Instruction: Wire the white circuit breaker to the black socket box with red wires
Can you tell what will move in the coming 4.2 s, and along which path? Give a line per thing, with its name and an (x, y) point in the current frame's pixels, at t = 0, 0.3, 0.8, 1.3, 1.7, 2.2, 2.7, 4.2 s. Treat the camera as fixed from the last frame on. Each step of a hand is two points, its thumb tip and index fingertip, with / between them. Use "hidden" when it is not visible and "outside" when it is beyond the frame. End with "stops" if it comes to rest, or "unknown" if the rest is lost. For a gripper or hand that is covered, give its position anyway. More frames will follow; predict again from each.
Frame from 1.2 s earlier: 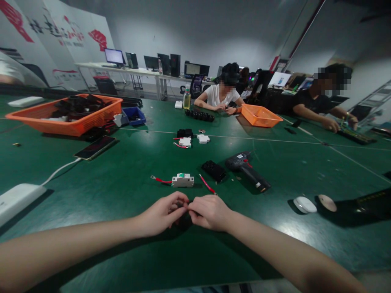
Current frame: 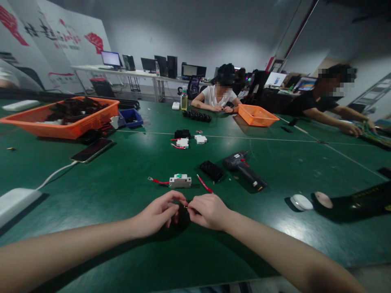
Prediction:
left hand: (181, 206)/(185, 202) (182, 208)/(186, 202) (182, 206)/(186, 200) (182, 209)/(186, 200) (180, 209)/(185, 198) stops

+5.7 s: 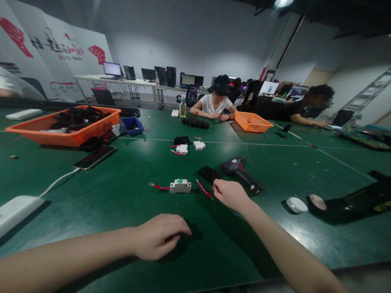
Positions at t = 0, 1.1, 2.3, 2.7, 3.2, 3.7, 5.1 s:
left hand: (178, 240)/(195, 239) (170, 195)/(186, 184) (172, 194)/(182, 182) stops
right hand: (217, 187)/(217, 189) (209, 195)/(209, 194) (210, 193)/(208, 191) (208, 192)/(207, 191) (207, 192)/(205, 191) (206, 191)/(204, 189) (205, 191)/(203, 184)

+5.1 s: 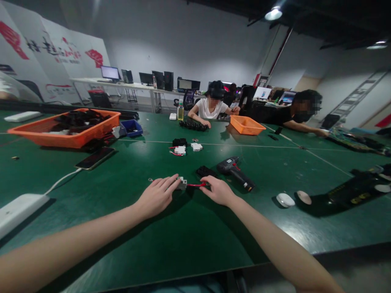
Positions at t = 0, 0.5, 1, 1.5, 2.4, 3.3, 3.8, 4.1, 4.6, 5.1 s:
black cordless drill: (235, 172) (235, 172) (235, 172) (228, 167) (243, 163) (229, 189) (226, 190) (225, 191) (224, 192) (229, 188)
right hand: (202, 188)/(201, 181) (202, 186)/(198, 186) (202, 185)/(197, 183) (226, 168)/(225, 166) (234, 162)/(233, 168) (216, 184)/(209, 192) (212, 185)/(207, 194) (213, 186)/(207, 195) (212, 187)/(207, 196) (219, 183)/(211, 190)

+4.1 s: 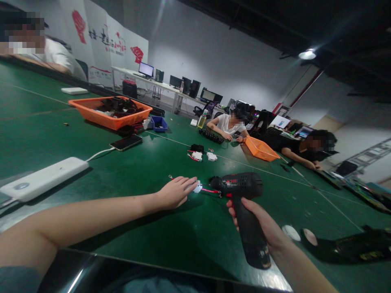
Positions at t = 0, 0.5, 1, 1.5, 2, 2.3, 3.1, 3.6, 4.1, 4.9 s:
black cordless drill: (242, 206) (242, 206) (250, 204) (248, 181) (240, 187) (242, 188) (250, 194) stops
left hand: (188, 196)/(199, 184) (188, 197)/(199, 184) (188, 197)/(199, 184) (197, 200)/(209, 190) (199, 198)/(204, 190) (200, 196)/(205, 188) (198, 190)/(199, 187) (198, 191)/(200, 188) (194, 188)/(194, 187) (195, 188)/(194, 187)
right hand: (237, 197)/(229, 204) (237, 198)/(229, 204) (245, 196)/(234, 201) (246, 190)/(251, 189) (239, 193)/(245, 196) (240, 194)/(244, 183) (223, 198)/(225, 182) (219, 194)/(220, 180) (221, 193)/(221, 183) (218, 197)/(220, 184)

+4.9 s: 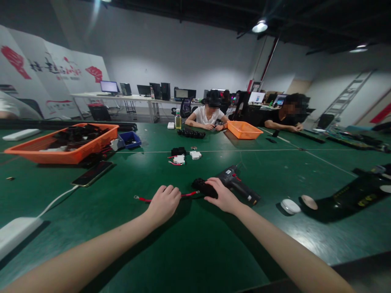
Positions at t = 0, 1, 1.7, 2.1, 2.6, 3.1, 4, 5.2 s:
black socket box: (204, 188) (204, 187) (211, 184) (214, 190) (213, 194) (209, 196) stops
left hand: (179, 198)/(179, 196) (178, 199)/(184, 192) (177, 201)/(189, 193) stops
right hand: (207, 198)/(205, 184) (210, 195)/(210, 179) (221, 183)/(215, 180) (223, 183)/(217, 183) (222, 185)/(215, 186) (219, 186)/(212, 188) (223, 195)/(220, 194) (223, 187)/(220, 187)

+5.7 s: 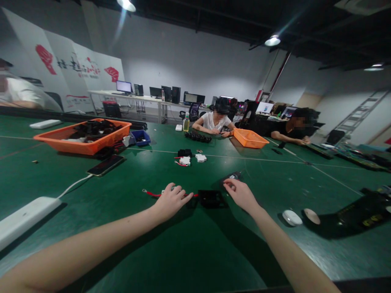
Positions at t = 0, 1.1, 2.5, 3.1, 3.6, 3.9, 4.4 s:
right hand: (226, 185)/(223, 183) (206, 192)/(204, 190) (206, 192)/(204, 191) (204, 192)/(202, 191) (203, 193)/(202, 194) (204, 191)/(200, 190) (205, 197)/(203, 196)

